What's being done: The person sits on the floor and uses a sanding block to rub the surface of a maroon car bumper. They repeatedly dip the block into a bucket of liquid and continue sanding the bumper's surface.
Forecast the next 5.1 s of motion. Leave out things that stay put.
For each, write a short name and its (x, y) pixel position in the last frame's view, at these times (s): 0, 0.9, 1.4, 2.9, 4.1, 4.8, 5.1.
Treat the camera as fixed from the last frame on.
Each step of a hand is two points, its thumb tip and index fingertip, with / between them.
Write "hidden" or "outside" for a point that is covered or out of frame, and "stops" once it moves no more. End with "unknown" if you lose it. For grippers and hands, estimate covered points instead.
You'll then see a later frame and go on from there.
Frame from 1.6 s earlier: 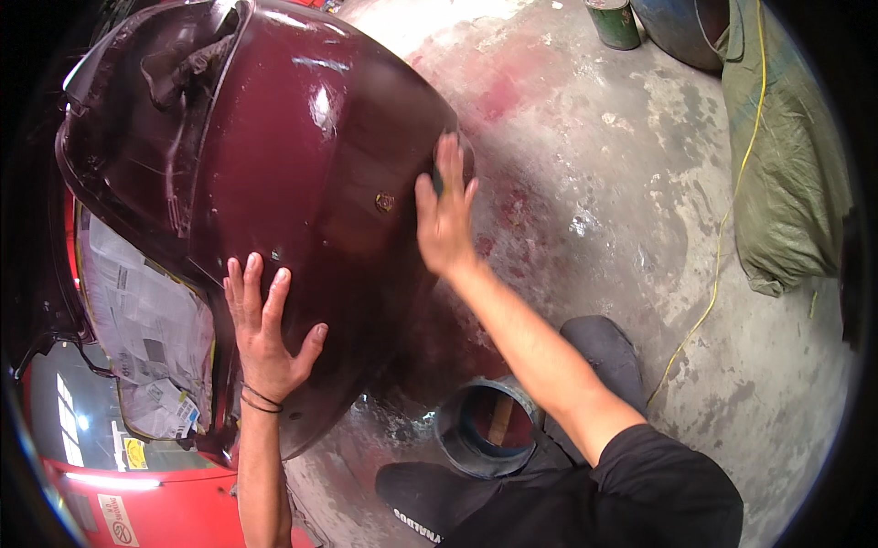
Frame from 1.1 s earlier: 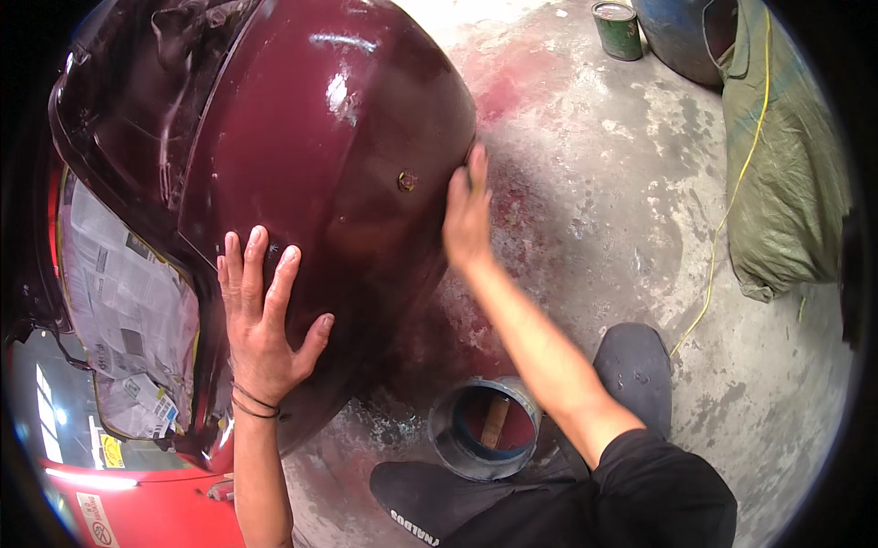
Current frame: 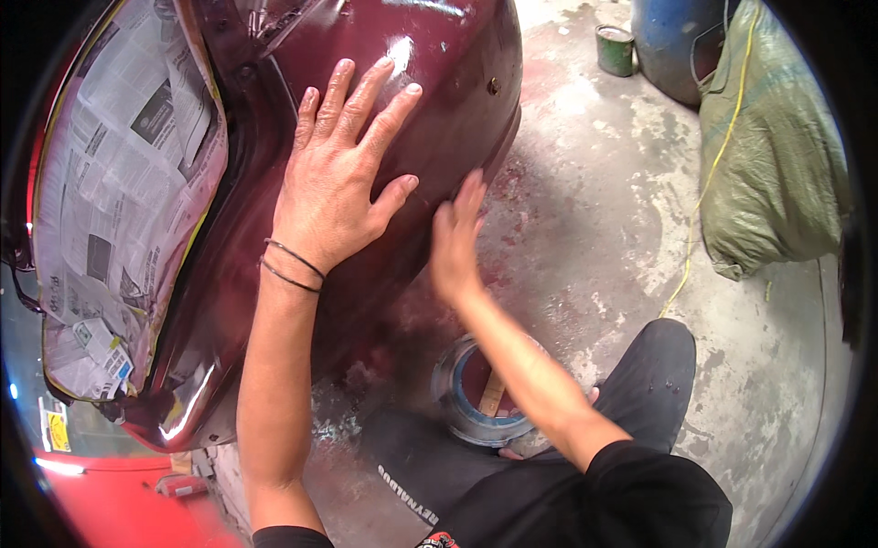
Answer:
small dark sanding block: hidden (381, 284) (420, 238) (514, 81) (404, 220) (504, 103) hidden
left hand: (400, 175)/(419, 87) (268, 341)/(234, 281) (304, 304)/(268, 225) (303, 307)/(264, 220) (314, 293)/(274, 210) (326, 284)/(280, 199) (327, 284)/(279, 202)
right hand: (440, 207)/(472, 176) (373, 274)/(408, 233) (412, 198)/(454, 158) (506, 99)/(506, 55) (400, 217)/(434, 167) (479, 121)/(499, 105) (383, 154)/(406, 89)

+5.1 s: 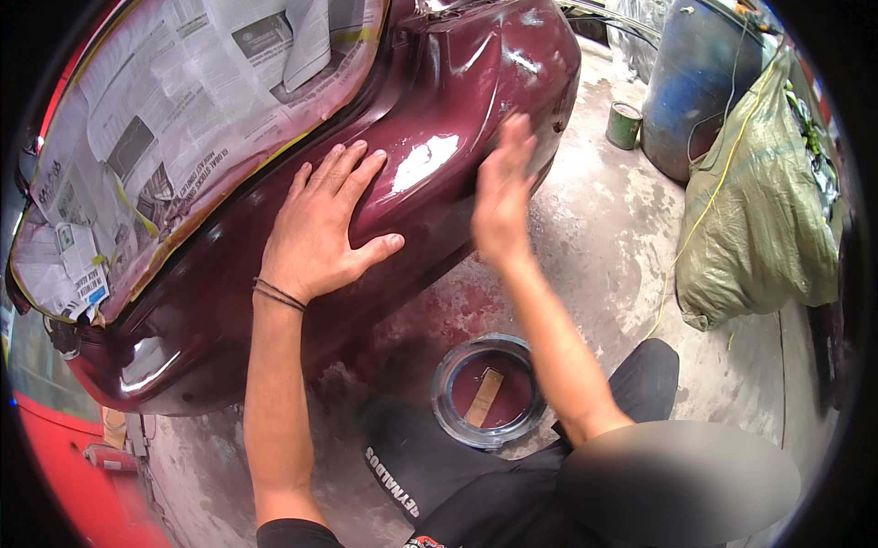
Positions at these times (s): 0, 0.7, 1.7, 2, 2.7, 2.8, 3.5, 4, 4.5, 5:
small dark sanding block: hidden hidden (277, 321) (227, 342) (237, 375) (238, 378) (266, 371) (339, 332) (292, 338) (394, 291)
left hand: (397, 241)/(379, 153) (493, 368)/(487, 342) (276, 314)/(247, 336) (220, 339)/(213, 354) (188, 400)/(187, 396) (220, 380)/(218, 384) (251, 368)/(232, 376) (306, 336)/(279, 351) (281, 326)/(246, 353) (369, 290)/(332, 319)
right hand: (483, 146)/(507, 106) (499, 400)/(490, 393) (254, 240)/(234, 228) (271, 242)/(241, 231) (321, 276)/(248, 239) (318, 283)/(247, 241) (320, 298)/(250, 242) (288, 301)/(244, 262) (378, 188)/(344, 185) (364, 218)/(322, 197)

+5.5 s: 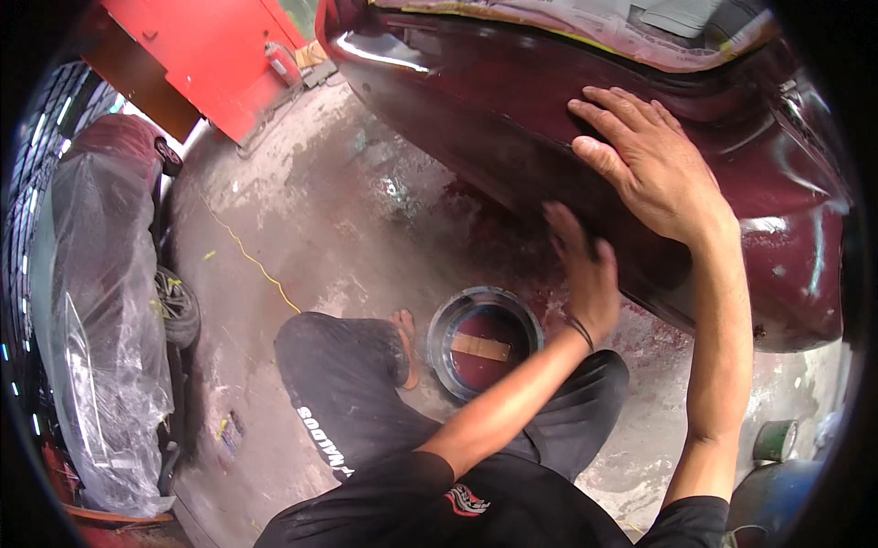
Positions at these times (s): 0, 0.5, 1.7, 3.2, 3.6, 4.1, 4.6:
small dark sanding block: (589, 244) (557, 229) (556, 237) hidden hidden (517, 181) (528, 185)
left hand: (588, 224)/(545, 194) (556, 210)/(525, 197) (561, 230)/(528, 206) (394, 118)/(421, 98) (483, 176)/(510, 160) (512, 170)/(484, 158) (513, 161)/(481, 136)
right hand: (582, 148)/(588, 102) (582, 161)/(593, 102) (598, 184)/(588, 101) (631, 210)/(653, 117) (617, 201)/(641, 117) (613, 192)/(621, 107) (609, 187)/(610, 106)

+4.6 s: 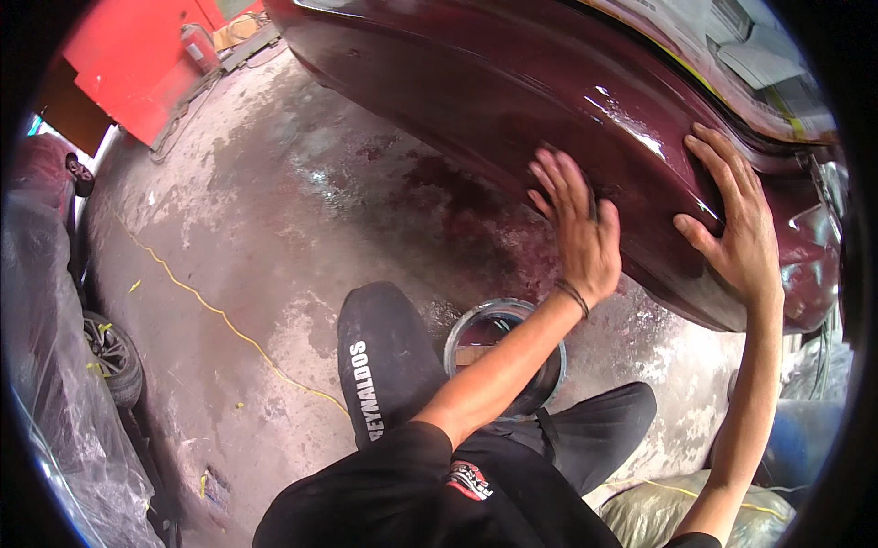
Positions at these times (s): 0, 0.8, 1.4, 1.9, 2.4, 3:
small dark sanding block: (590, 201) (577, 201) (555, 178) (574, 183) (594, 190) hidden
left hand: (581, 174)/(518, 132) (586, 218)/(594, 164) (553, 189)/(534, 130) (541, 131)/(545, 73) (593, 261)/(622, 216) (518, 356)/(509, 355)
right hand: (680, 217)/(695, 139) (681, 214)/(692, 138) (682, 217)/(694, 141) (681, 218)/(691, 139) (703, 207)/(716, 163) (538, 350)/(550, 317)

